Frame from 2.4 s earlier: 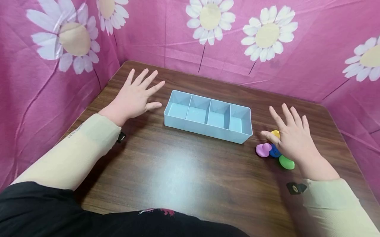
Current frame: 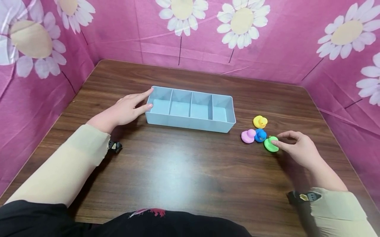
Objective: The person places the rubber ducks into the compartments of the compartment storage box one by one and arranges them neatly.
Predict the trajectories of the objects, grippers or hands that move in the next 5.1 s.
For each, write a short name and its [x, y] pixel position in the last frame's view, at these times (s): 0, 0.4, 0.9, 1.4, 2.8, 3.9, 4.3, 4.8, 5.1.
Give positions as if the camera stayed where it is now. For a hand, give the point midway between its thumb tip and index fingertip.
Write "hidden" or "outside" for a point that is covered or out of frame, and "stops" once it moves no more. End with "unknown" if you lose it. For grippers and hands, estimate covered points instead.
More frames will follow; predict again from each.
green rubber duck: [271, 144] [271, 144] [274, 141] [277, 134] [238, 108] [198, 95] [185, 94] [171, 91] [164, 91]
right hand: [280, 140] [278, 142] [281, 139] [286, 131] [244, 104] [202, 91] [189, 90] [174, 87] [167, 88]

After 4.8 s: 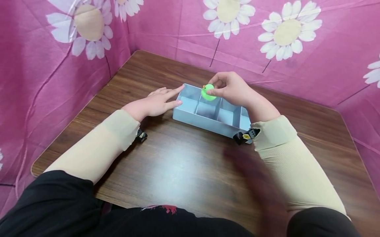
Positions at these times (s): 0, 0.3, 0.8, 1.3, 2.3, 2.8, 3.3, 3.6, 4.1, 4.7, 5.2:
green rubber duck: [208, 93] [201, 91] [193, 91] [190, 92] [189, 95] [189, 97] [189, 98] [187, 97] [186, 97] [185, 97] [189, 99]
right hand: [212, 90] [204, 89] [196, 88] [194, 90] [191, 96] stops

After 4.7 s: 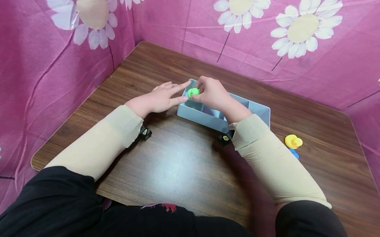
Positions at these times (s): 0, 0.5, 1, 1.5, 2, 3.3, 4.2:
green rubber duck: [193, 94] [196, 96] [196, 97] [195, 100] [194, 101] [193, 102] [196, 103]
right hand: [197, 93] [199, 95] [199, 96] [198, 97] [197, 100] [197, 99] [318, 86]

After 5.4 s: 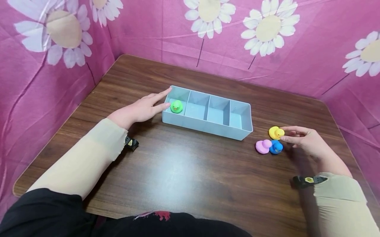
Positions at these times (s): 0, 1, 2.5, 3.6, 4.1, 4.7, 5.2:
yellow rubber duck: [276, 133] [276, 133] [270, 117] [251, 107] [235, 104] [212, 103] [206, 103]
right hand: [287, 134] [285, 135] [279, 118] [259, 107] [243, 104] [219, 102] [212, 102]

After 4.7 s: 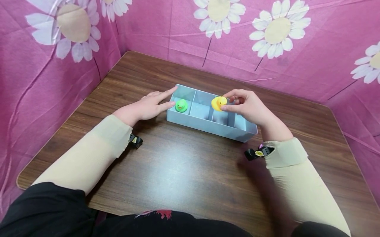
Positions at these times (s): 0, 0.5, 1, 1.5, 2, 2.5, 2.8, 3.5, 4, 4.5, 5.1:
yellow rubber duck: [219, 103] [213, 103] [208, 104] [204, 107] [201, 109] stops
right hand: [226, 103] [219, 103] [214, 103] [208, 106] [206, 107] [205, 109] [205, 109] [206, 109] [208, 106] [234, 105] [281, 127]

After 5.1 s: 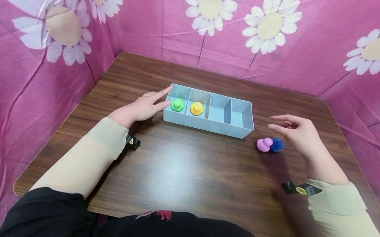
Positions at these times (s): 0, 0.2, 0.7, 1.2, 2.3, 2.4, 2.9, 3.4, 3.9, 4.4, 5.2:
blue rubber duck: [277, 145] [277, 145] [276, 145] [276, 147] [279, 131] [279, 130] [271, 121] [260, 115] [247, 111] [236, 107] [224, 108]
right hand: [275, 122] [282, 129] [286, 145] [283, 148] [287, 131] [287, 130] [279, 120] [266, 114] [254, 109] [243, 105] [229, 106]

